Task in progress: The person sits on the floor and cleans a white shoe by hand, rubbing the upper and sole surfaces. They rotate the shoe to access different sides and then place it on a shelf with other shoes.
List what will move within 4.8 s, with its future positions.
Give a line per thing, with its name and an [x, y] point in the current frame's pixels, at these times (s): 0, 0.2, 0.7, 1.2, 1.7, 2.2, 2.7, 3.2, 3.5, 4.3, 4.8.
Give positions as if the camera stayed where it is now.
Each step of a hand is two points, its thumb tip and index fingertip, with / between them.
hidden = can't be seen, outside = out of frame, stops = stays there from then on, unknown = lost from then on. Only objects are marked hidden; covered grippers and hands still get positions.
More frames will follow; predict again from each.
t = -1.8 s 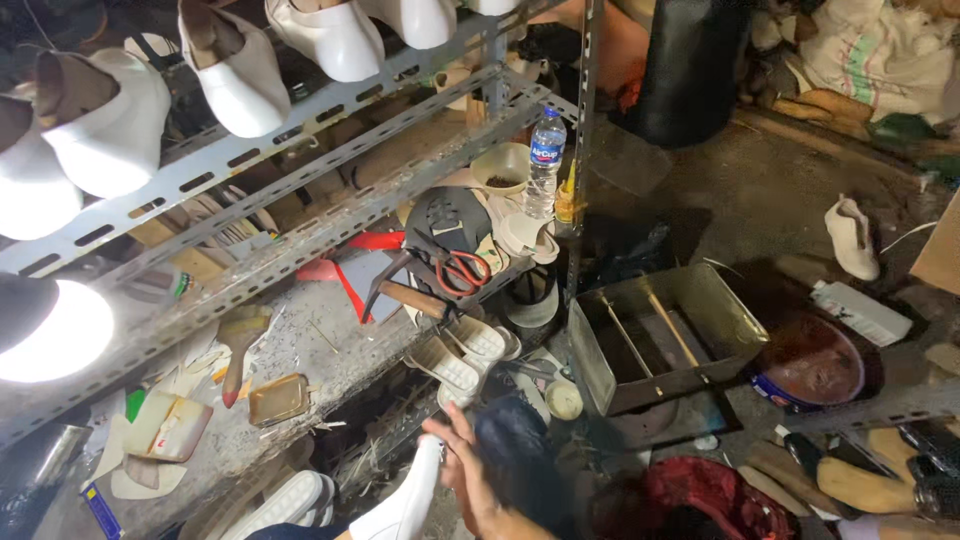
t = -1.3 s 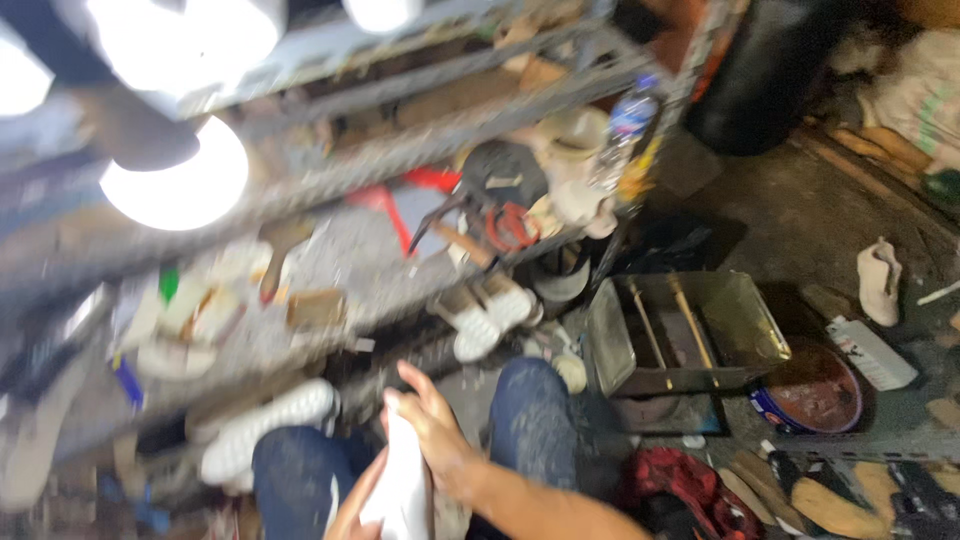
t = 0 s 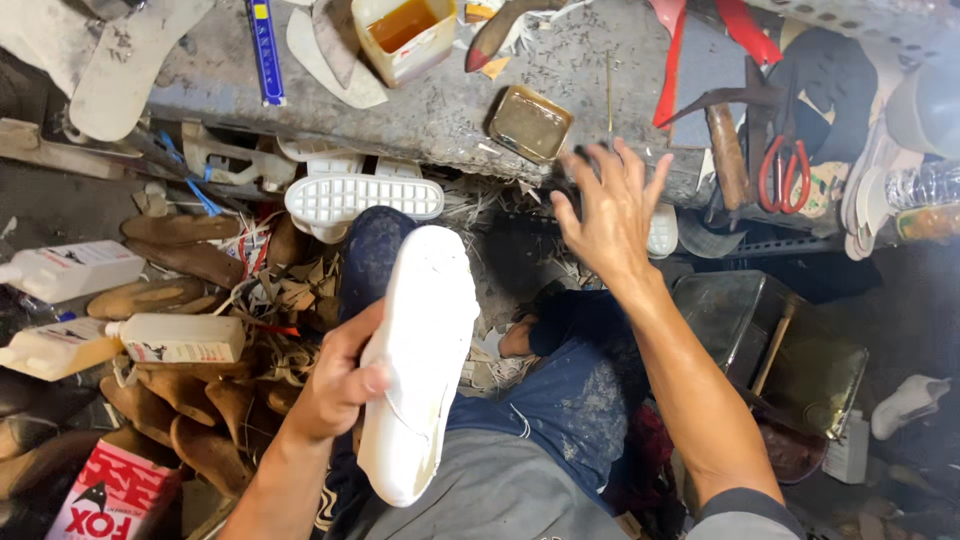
white shoe on a wooden last: [420, 360] [439, 386] [487, 443] [494, 457] [488, 457] [445, 410] [414, 360] [460, 399] [476, 426] [461, 412] [460, 428]
left hand: [404, 391]/[427, 320] [442, 409]/[440, 311] [487, 494]/[493, 383] [490, 517]/[498, 403] [484, 516]/[498, 406] [439, 418]/[450, 328] [389, 351]/[403, 280] [451, 375]/[465, 304] [473, 401]/[488, 328] [458, 373]/[469, 311] [468, 393]/[483, 325]
right hand: [556, 203]/[565, 169] [596, 244]/[606, 210] [553, 490]/[540, 440] [565, 506]/[551, 441] [562, 488]/[562, 405] [579, 281]/[586, 226] [529, 173]/[555, 127] [521, 417]/[514, 343] [550, 416]/[537, 340] [507, 505]/[477, 439] [536, 470]/[503, 404]

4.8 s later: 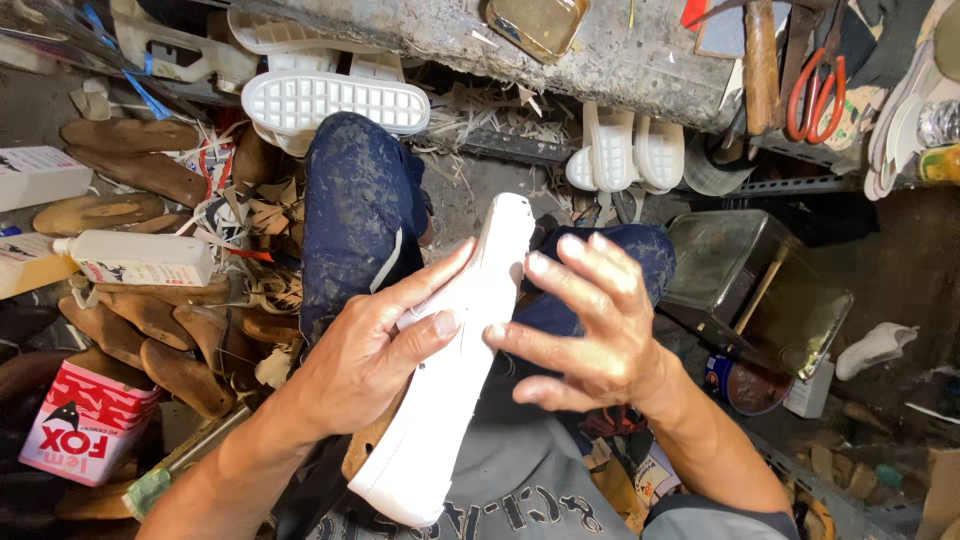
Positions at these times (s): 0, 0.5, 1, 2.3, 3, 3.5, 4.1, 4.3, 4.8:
white shoe on a wooden last: [442, 364] [445, 370] [428, 293] [485, 297] [474, 305] [443, 270] [412, 221] [423, 205] [484, 275]
left hand: [451, 326]/[471, 252] [453, 337]/[476, 262] [397, 273]/[431, 226] [457, 303]/[461, 215] [451, 307]/[456, 229] [415, 256]/[419, 197] [385, 210]/[383, 156] [395, 200]/[388, 139] [469, 264]/[469, 186]
right hand: [526, 410]/[491, 339] [543, 334]/[523, 256] [573, 131]/[640, 49] [526, 440]/[499, 359] [558, 435]/[525, 360] [563, 353]/[540, 280] [539, 68]/[559, 13] [565, 114]/[575, 85] [525, 488]/[497, 443]

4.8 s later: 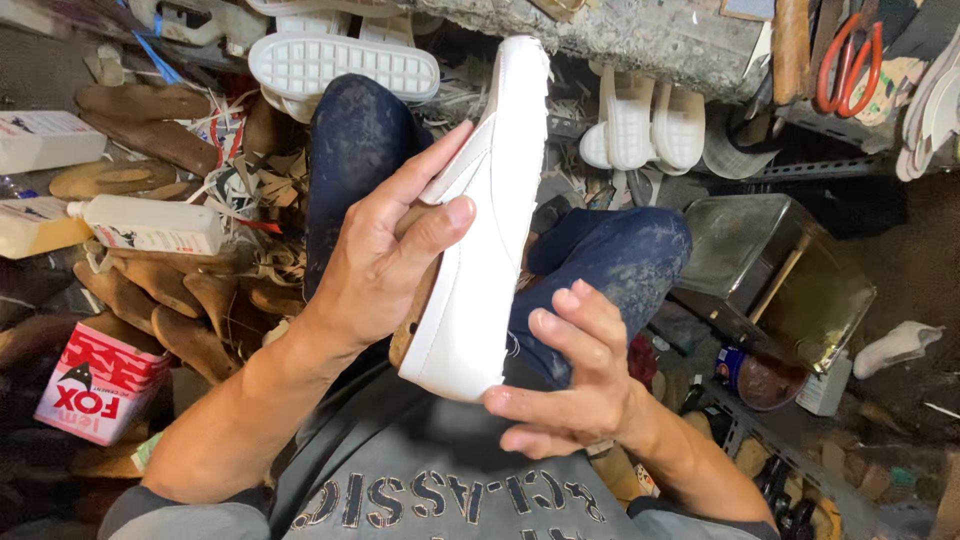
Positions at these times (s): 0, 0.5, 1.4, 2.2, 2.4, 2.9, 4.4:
white shoe on a wooden last: [482, 233] [491, 279] [493, 290] [475, 272] [458, 252] [419, 217] [474, 287]
left hand: [465, 217]/[469, 140] [488, 261]/[492, 187] [480, 278]/[489, 197] [463, 261]/[467, 192] [441, 253]/[442, 193] [403, 207]/[398, 150] [479, 245]/[473, 219]
right hand: [517, 454]/[490, 408] [527, 484]/[503, 419] [543, 447]/[505, 380] [542, 387]/[529, 318] [598, 210]/[636, 139] [522, 26]/outside [527, 407]/[507, 332]

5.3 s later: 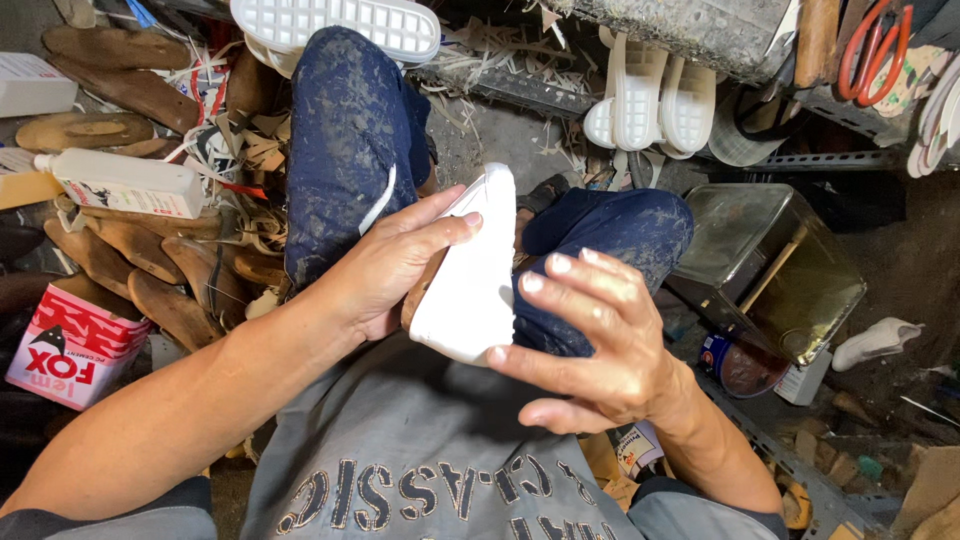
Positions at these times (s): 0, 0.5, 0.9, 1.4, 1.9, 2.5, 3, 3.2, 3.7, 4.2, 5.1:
white shoe on a wooden last: [466, 273] [404, 74] [454, 219] [419, 187] [452, 197] [483, 237] [474, 240] [475, 244] [474, 267] [425, 196] [415, 171]
left hand: [475, 228]/[472, 197] [483, 212]/[470, 92] [410, 168]/[478, 180] [358, 123]/[425, 132] [405, 214]/[405, 157] [439, 263]/[429, 195] [437, 250]/[422, 199] [428, 268]/[424, 202] [418, 304]/[430, 218] [371, 163]/[401, 164] [371, 138]/[398, 72]
right hand: [530, 430]/[493, 363] [567, 194]/[554, 149] outside outside [560, 282]/[563, 175] [552, 359]/[538, 283] [552, 340]/[544, 260] [582, 361]/[542, 266] [586, 374]/[549, 271] [654, 99]/[658, 37] [615, 60]/[630, 8]

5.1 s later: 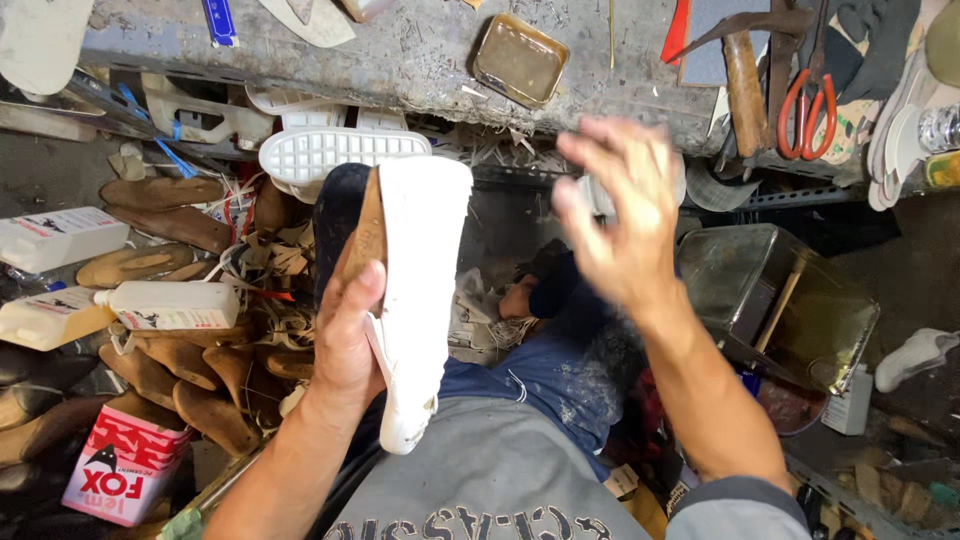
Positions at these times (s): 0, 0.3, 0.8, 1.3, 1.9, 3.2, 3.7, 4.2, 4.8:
white shoe on a wooden last: [415, 293] [458, 334] [459, 349] [456, 341] [457, 350] [461, 360] [448, 370] [409, 329] [397, 298]
left hand: [378, 279]/[394, 216] [426, 319]/[448, 258] [429, 332]/[444, 265] [423, 325]/[431, 255] [425, 333]/[440, 262] [426, 362]/[435, 278] [415, 378]/[423, 281] [378, 341]/[381, 263] [350, 295]/[357, 212]
right hand: [561, 187]/[565, 148] [509, 379]/[488, 301] [523, 443]/[491, 369] [561, 425]/[531, 340] [534, 399]/[502, 318] [571, 399]/[531, 314] [586, 394]/[549, 305] [538, 159]/[563, 97] [552, 140]/[566, 107]

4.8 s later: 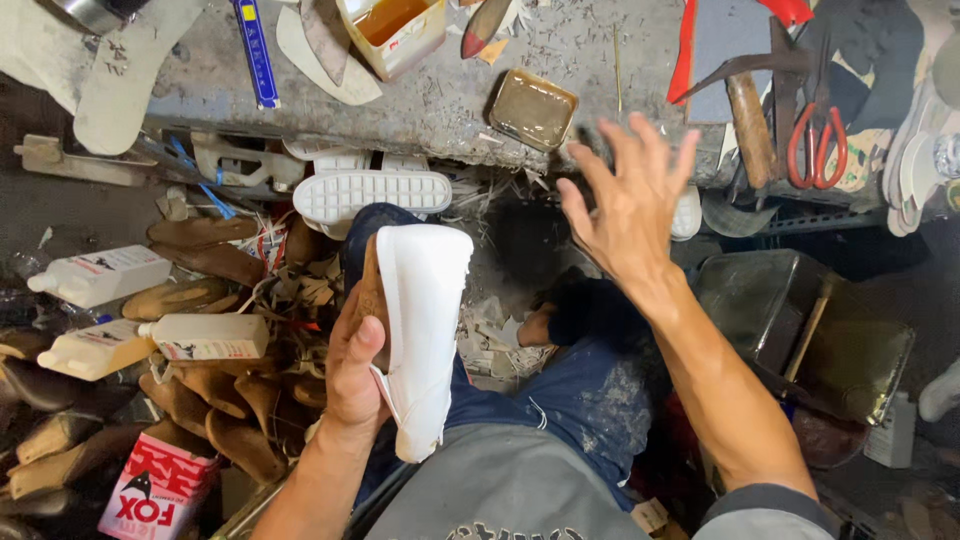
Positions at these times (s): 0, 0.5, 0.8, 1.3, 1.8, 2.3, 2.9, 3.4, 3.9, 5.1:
white shoe on a wooden last: [418, 333] [464, 392] [466, 415] [450, 413] [439, 401] [400, 361] [406, 329] [477, 387] [492, 413] [458, 364]
left hand: [376, 332]/[382, 253] [420, 410]/[423, 323] [414, 439]/[411, 352] [397, 441]/[392, 360] [384, 420]/[376, 356] [354, 352]/[413, 309] [373, 336]/[414, 302] [450, 399]/[471, 334] [466, 435]/[482, 361] [437, 359]/[465, 321]
right hand: [562, 183]/[575, 152] [558, 456]/[546, 369] outside/[544, 464] [588, 515]/[545, 420] [571, 439]/[526, 370] [527, 179]/[546, 110] [562, 200]/[569, 175] [531, 516]/[508, 428] outside/[517, 472] [520, 508]/[488, 430]

